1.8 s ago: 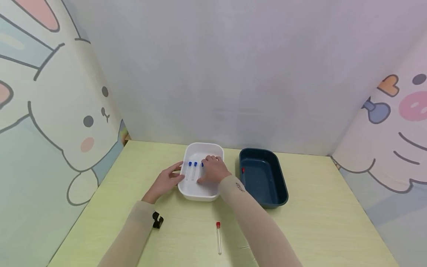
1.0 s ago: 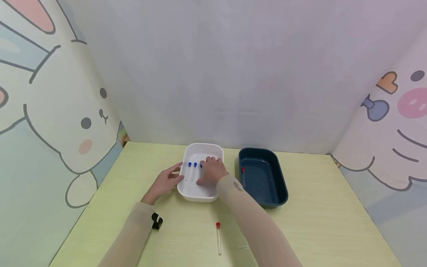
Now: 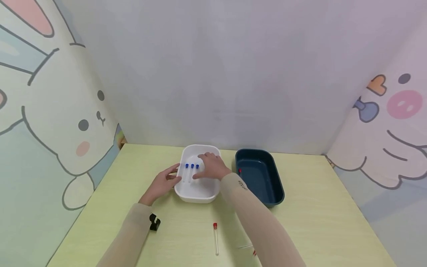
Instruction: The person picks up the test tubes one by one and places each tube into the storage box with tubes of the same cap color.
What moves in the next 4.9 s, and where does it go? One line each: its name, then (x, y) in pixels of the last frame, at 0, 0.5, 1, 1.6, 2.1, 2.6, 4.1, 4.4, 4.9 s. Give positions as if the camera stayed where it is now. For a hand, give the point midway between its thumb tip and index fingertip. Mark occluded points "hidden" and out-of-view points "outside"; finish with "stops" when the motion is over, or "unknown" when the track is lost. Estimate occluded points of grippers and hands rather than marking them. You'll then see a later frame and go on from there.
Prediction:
right hand: (195, 168) (198, 161) (205, 160) (218, 166) (235, 175) (252, 191) (248, 247) (245, 252) (242, 250)

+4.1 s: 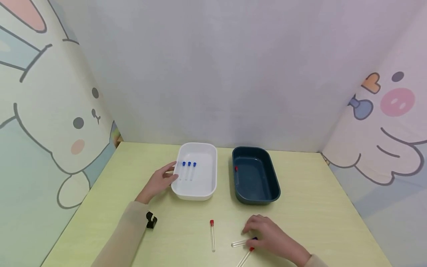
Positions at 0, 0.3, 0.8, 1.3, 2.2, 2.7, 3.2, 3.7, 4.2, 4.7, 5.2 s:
blue-capped test tube: (244, 242) (244, 242) (239, 239) (236, 235) (235, 235) (234, 231) (225, 215) (222, 191) (214, 172) (209, 161) (206, 163)
right hand: (244, 244) (241, 248) (239, 247) (236, 241) (237, 242) (233, 237) (225, 219) (223, 194) (215, 175) (209, 163) (206, 164)

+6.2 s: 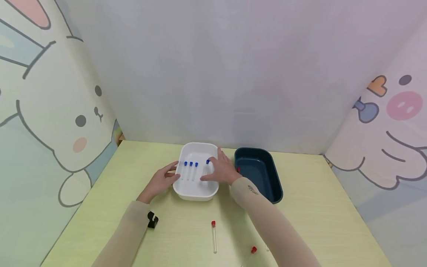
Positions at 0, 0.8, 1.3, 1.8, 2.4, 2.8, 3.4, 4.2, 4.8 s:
right hand: (204, 170) (201, 174) (201, 173) (199, 174) (200, 173) (199, 172) (200, 169) (208, 166) (216, 165)

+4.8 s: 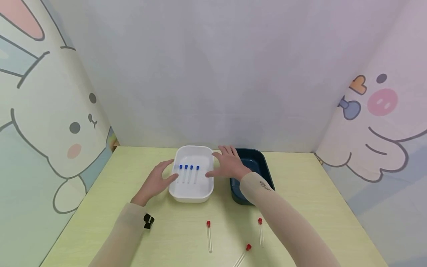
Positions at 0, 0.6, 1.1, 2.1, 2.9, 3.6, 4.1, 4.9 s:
left hand: (174, 168) (183, 171) (189, 178) (204, 201) (210, 226) (210, 231) (209, 239) (210, 244)
right hand: (209, 165) (228, 166) (245, 168) (268, 169) (270, 173) stops

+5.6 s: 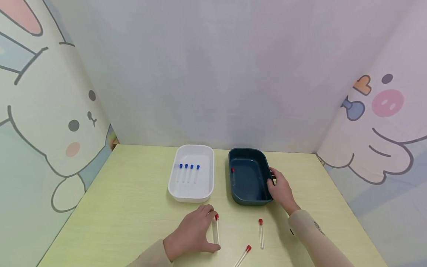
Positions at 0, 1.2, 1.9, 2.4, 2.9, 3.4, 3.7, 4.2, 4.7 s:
red-capped test tube: (218, 231) (231, 201) (236, 179) (237, 172) (239, 168) (241, 171) (240, 169) (240, 172) (240, 173)
left hand: (217, 236) (231, 205) (236, 181) (238, 173) (240, 170) (242, 172) (240, 171) (240, 174) (241, 175)

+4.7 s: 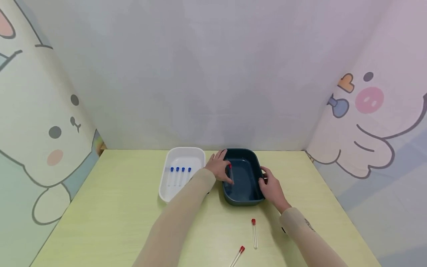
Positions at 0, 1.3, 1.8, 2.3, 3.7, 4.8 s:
left hand: (233, 175) (235, 170) (233, 170) (233, 178) (237, 216) (232, 257)

